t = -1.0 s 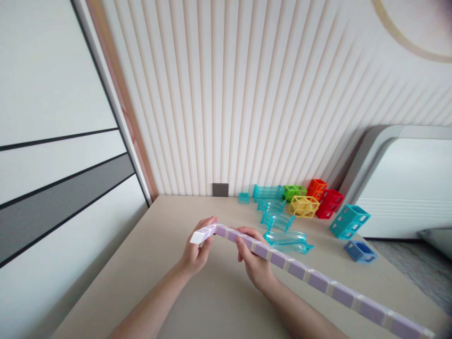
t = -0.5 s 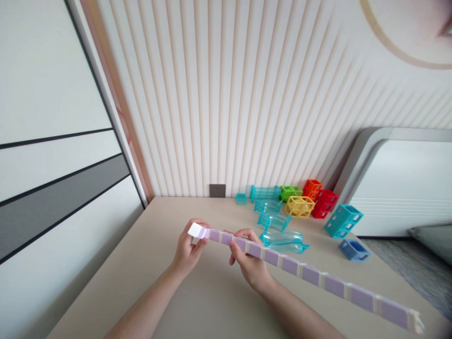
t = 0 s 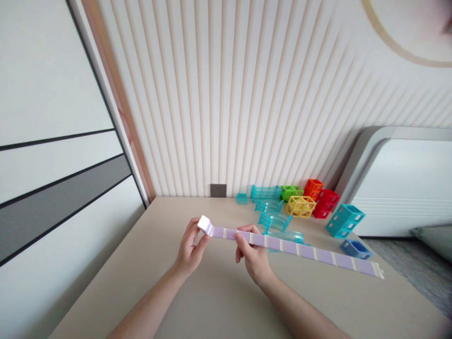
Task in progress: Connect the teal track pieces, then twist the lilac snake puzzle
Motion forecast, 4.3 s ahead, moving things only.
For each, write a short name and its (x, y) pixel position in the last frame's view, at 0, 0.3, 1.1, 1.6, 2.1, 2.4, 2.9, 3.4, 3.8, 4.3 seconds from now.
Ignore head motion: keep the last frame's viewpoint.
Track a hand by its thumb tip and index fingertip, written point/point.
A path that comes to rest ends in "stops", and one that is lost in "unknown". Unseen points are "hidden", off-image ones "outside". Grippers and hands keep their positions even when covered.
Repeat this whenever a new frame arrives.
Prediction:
lilac snake puzzle: (288, 247) (289, 250) (290, 251) (292, 239) (294, 244) (291, 250) (292, 257) (291, 259) (263, 272) (271, 270)
left hand: (206, 235)/(210, 225) (207, 233)/(208, 226) (209, 227)/(209, 232) (208, 234)/(212, 233) (213, 232)/(214, 230) (214, 228)/(214, 230) (215, 228)/(217, 228) (212, 229)/(213, 220) (211, 229)/(213, 221) (211, 226)/(218, 231)
right hand: (237, 233)/(241, 235) (235, 232)/(240, 235) (232, 240)/(238, 234) (236, 235)/(242, 234) (238, 232)/(243, 232) (236, 234)/(239, 231) (236, 236)/(240, 232) (234, 237)/(238, 232) (228, 243)/(227, 234) (229, 242)/(228, 237)

